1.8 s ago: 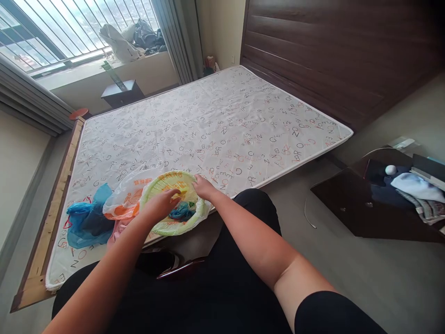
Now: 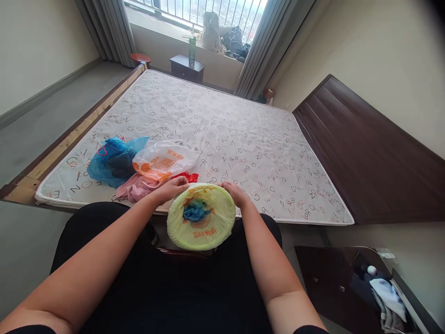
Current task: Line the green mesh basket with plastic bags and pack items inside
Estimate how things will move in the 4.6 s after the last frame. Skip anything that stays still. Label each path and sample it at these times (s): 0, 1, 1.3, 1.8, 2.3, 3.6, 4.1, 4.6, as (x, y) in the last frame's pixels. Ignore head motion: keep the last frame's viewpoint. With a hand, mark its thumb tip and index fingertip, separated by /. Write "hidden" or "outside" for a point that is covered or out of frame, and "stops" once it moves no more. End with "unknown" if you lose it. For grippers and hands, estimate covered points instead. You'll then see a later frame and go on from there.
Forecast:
green mesh basket: (201, 217) (203, 210) (205, 209) (207, 200) (207, 196) (208, 193) stops
white plastic bag with orange print: (201, 217) (197, 216) (198, 216) (202, 206) (201, 200) (203, 194) (202, 187) (204, 186)
left hand: (194, 185)/(187, 188) (202, 181)/(199, 180) (201, 181)/(198, 180) (196, 178)/(192, 178) (192, 169)/(188, 167) (175, 189)/(177, 185) (174, 182)/(171, 188) (174, 193)/(174, 193)
right hand: (221, 183)/(218, 189) (206, 183)/(205, 186) (205, 182)/(209, 183) (218, 177)/(221, 182) (217, 169)/(223, 173) (234, 192)/(233, 186) (243, 186)/(238, 189) (230, 201)/(234, 201)

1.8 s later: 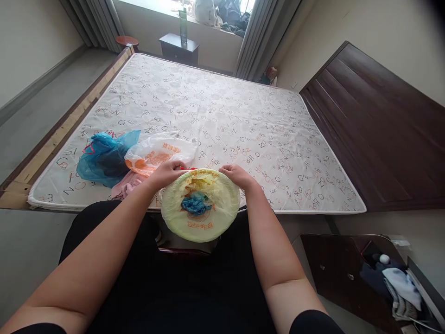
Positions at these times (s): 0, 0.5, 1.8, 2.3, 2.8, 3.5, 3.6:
green mesh basket: (200, 205) (199, 200) (200, 191) stops
white plastic bag with orange print: (200, 204) (199, 198) (201, 191) (200, 183) stops
left hand: (191, 175)/(187, 174) (186, 164)/(183, 162) (168, 188)/(172, 182) (168, 179)/(166, 186) (170, 191)/(169, 191) (166, 188)/(156, 190) (164, 188)/(155, 189)
right hand: (216, 171)/(220, 176) (214, 163)/(222, 167) (235, 187)/(234, 180) (245, 179)/(240, 183) (231, 197)/(235, 197) (224, 202)/(228, 198) (224, 202)/(228, 199)

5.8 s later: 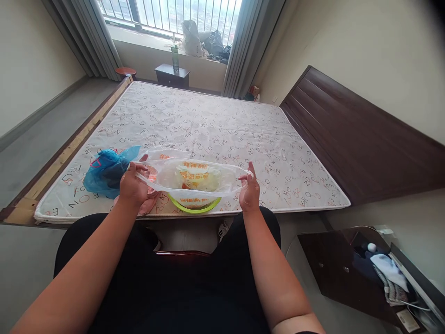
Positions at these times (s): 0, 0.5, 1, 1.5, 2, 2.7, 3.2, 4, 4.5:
white plastic bag with orange print: (193, 180) (196, 188) (199, 186) (197, 182) (192, 188) (198, 190) (199, 190) (201, 194) (199, 188)
left hand: (133, 159)/(143, 171) (174, 156)/(186, 170) (199, 181)/(196, 183) (190, 166)/(190, 170) (184, 161)/(185, 164) unknown
right hand: (249, 175)/(240, 180) (203, 169)/(200, 162) (200, 162)/(201, 164) (210, 158)/(208, 153) (189, 189)/(189, 166) (207, 162)/(202, 166) (201, 168)/(196, 175) (199, 178)/(192, 183) (210, 169)/(212, 171)

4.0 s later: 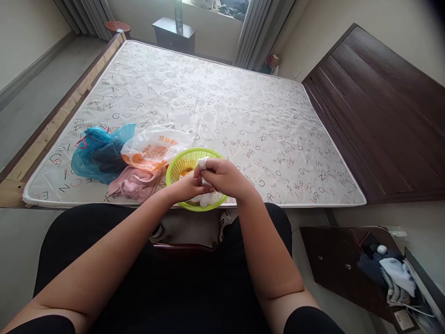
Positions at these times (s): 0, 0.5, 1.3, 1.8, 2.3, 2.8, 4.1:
white plastic bag with orange print: (206, 192) (204, 184) (199, 186) (198, 187) (202, 190) (205, 188) (205, 183)
left hand: (216, 190)/(211, 187) (204, 169)/(208, 174) (199, 166)/(198, 171) (203, 172)/(200, 176) (203, 182)/(206, 182) (204, 183)/(209, 181) (189, 177)/(191, 173)
right hand: (204, 173)/(195, 179) (219, 160)/(220, 163) (195, 179)/(200, 180) (205, 170)/(202, 173) (202, 171)/(198, 175) (206, 164)/(209, 168) (224, 160)/(233, 147)

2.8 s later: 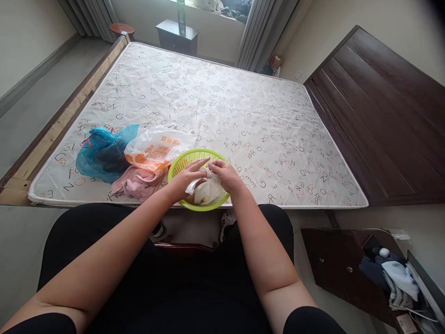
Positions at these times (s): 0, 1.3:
left hand: (206, 184)/(211, 181) (191, 177)/(193, 173)
right hand: (208, 164)/(211, 168) (226, 161)/(235, 148)

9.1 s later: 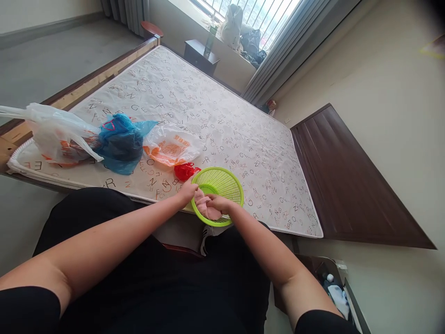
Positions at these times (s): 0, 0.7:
green mesh basket: (218, 196) (221, 207)
left hand: (199, 188)/(205, 176) (206, 194)/(214, 184)

